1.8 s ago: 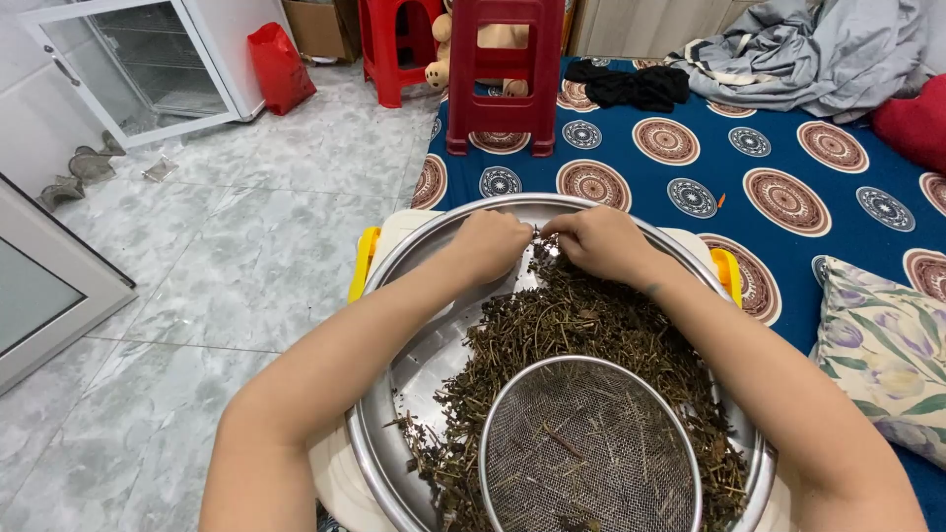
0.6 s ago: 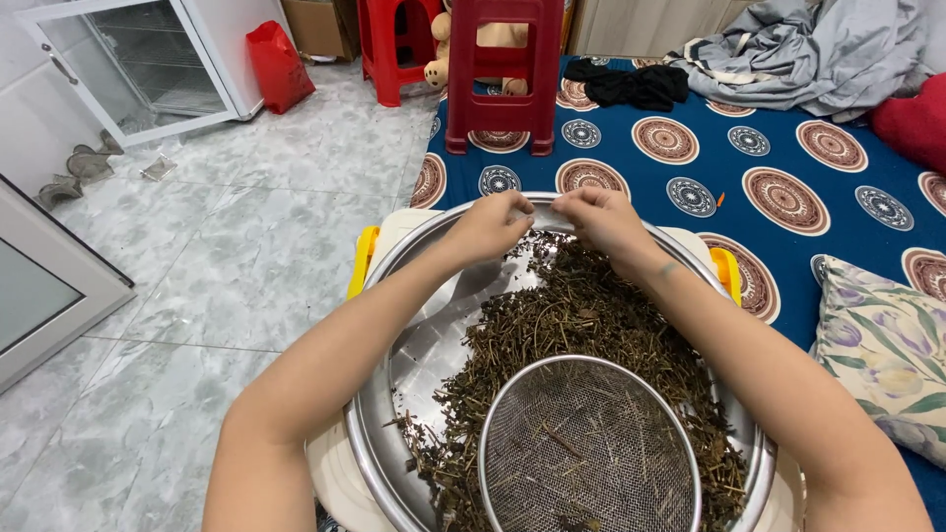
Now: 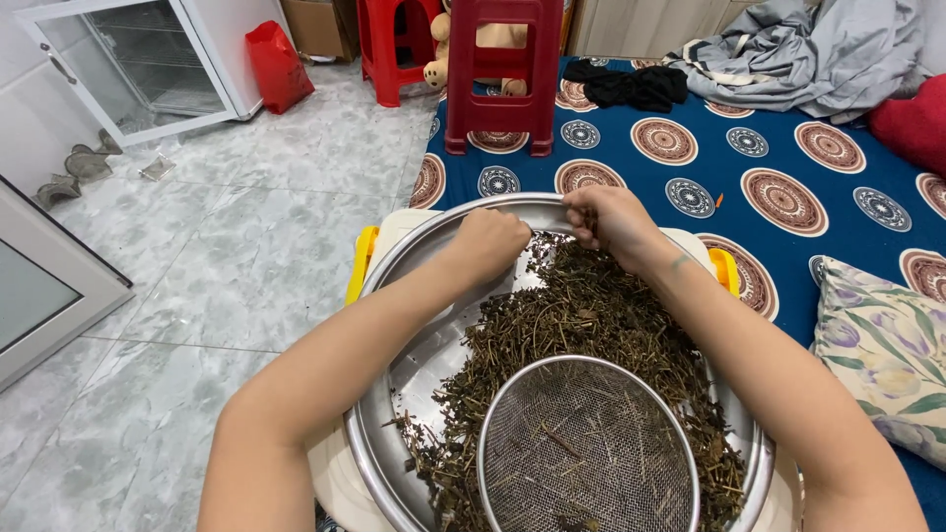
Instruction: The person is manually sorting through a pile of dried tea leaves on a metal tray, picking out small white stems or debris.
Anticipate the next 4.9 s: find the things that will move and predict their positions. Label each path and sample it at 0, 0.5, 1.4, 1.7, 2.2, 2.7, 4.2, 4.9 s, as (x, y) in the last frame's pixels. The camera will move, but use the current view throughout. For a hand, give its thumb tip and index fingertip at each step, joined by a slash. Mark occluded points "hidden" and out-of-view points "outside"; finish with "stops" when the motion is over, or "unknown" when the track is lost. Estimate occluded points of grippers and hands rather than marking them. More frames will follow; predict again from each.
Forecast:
left hand: (509, 240)/(508, 243) (505, 229)/(507, 227) (507, 200)/(508, 206) (512, 218)/(507, 220) (515, 242)/(519, 241) (531, 218)/(535, 222) (503, 238)/(487, 255) (502, 244)/(503, 239)
right hand: (572, 200)/(564, 202) (542, 242)/(533, 237) (569, 183)/(576, 199) (564, 206)/(552, 203) (559, 219)/(544, 215) (534, 226)/(526, 214) (528, 255)/(512, 246) (541, 253)/(532, 250)

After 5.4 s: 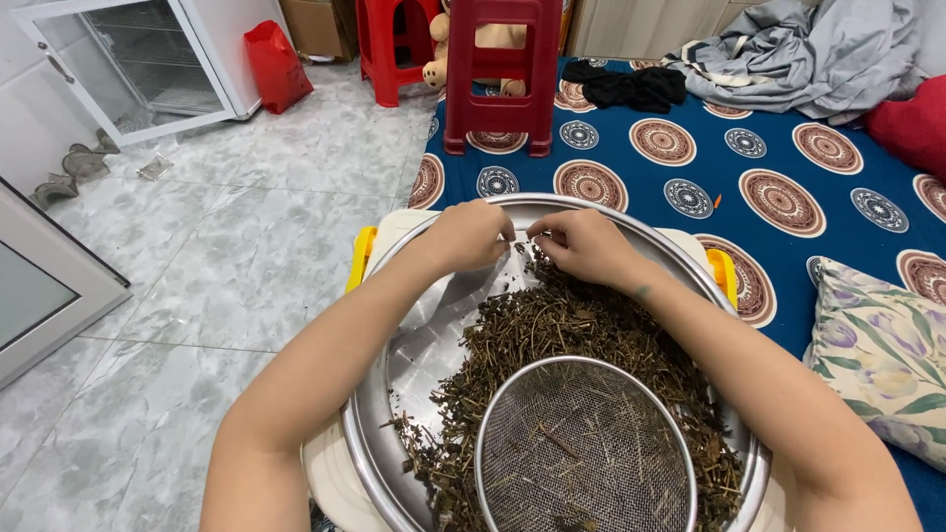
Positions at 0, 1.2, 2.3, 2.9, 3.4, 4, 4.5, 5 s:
left hand: (506, 244)/(507, 243) (496, 236)/(503, 237) (504, 209)/(493, 213) (500, 217)/(510, 222) (506, 252)/(508, 256) (519, 235)/(510, 238) (499, 229)/(499, 230) (446, 274)/(443, 273)
right hand: (539, 243)/(530, 237) (547, 252)/(526, 246) (542, 255)/(518, 251) (541, 256)/(511, 252) (547, 240)/(525, 234) (544, 239)/(527, 230) (522, 251)/(518, 246) (515, 253)/(519, 255)

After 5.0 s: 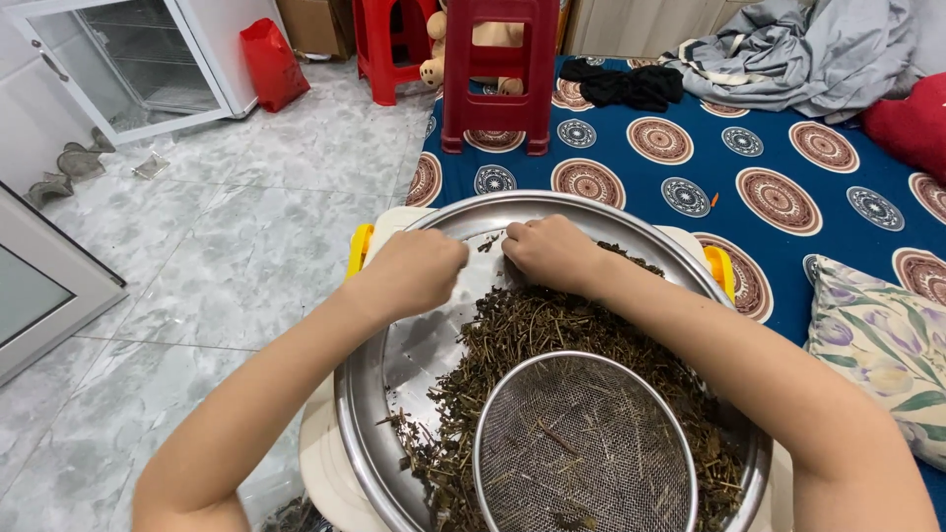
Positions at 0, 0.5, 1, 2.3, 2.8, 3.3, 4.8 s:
left hand: (445, 272)/(443, 271) (423, 299)/(421, 299) (494, 351)/(487, 341) (456, 245)/(471, 251) (463, 251)/(468, 248) (472, 258)/(475, 254) (479, 254)/(476, 245)
right hand: (514, 251)/(519, 253) (520, 270)/(528, 285) (565, 513)/(540, 477) (544, 226)/(531, 227) (500, 243)/(485, 243) (495, 242)/(503, 240) (505, 238)/(512, 239)

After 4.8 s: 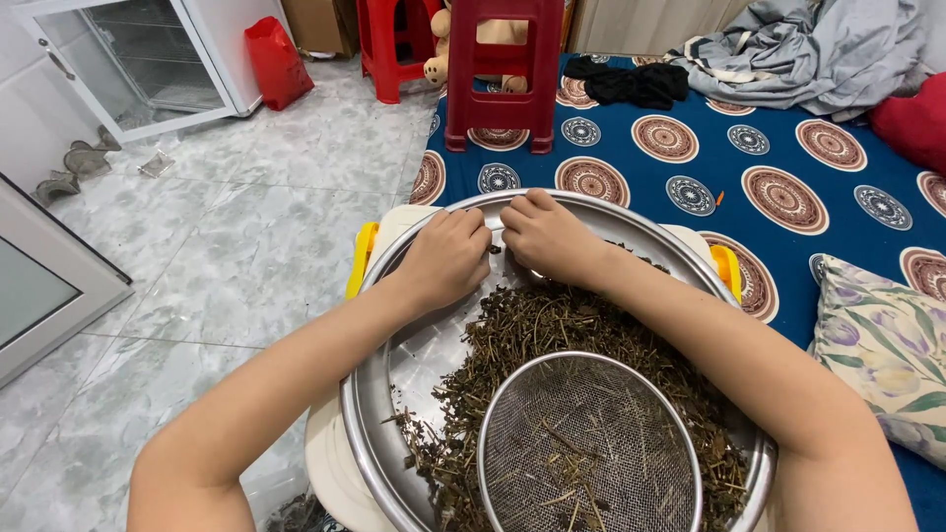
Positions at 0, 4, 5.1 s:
left hand: (485, 254)/(482, 245) (468, 297)/(482, 272) (512, 232)/(518, 227)

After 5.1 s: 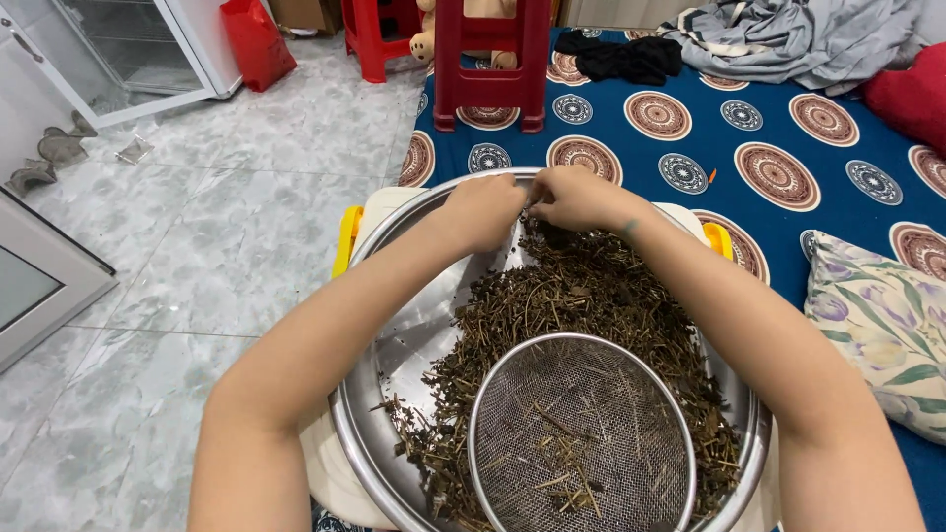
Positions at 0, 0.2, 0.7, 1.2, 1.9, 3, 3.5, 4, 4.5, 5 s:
right hand: (531, 209)/(537, 202) (531, 206)/(525, 201) (532, 216)/(528, 212) (529, 210)/(529, 203) (552, 182)/(539, 191) (555, 197)/(538, 210) (540, 216)/(531, 216) (524, 223)/(521, 218) (534, 213)/(534, 206) (539, 210)/(533, 208)

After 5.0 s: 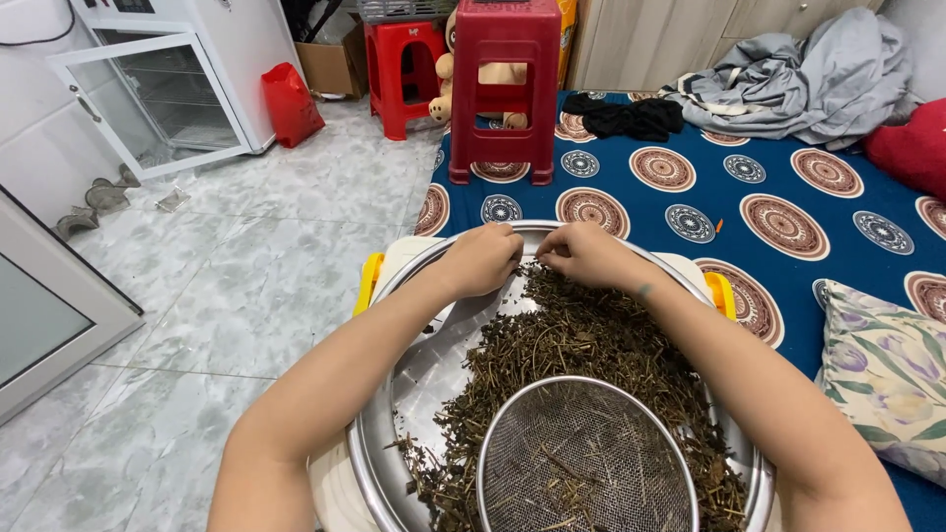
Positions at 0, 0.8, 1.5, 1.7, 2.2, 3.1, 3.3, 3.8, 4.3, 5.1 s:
left hand: (513, 264)/(515, 255) (517, 252)/(518, 251) (519, 272)/(516, 259) (517, 265)/(514, 255) (514, 262)/(513, 257) (501, 245)/(505, 246) (500, 241)/(507, 243) (504, 245)/(511, 243) (505, 247)/(518, 248) (521, 257)/(526, 256)
right hand: (544, 258)/(539, 257) (540, 259)/(536, 260) (561, 212)/(558, 223) (565, 199)/(564, 215) (560, 215)/(550, 221) (522, 272)/(521, 265) (522, 268)/(527, 266) (547, 225)/(550, 233) (542, 214)/(546, 231) (551, 218)/(542, 224)

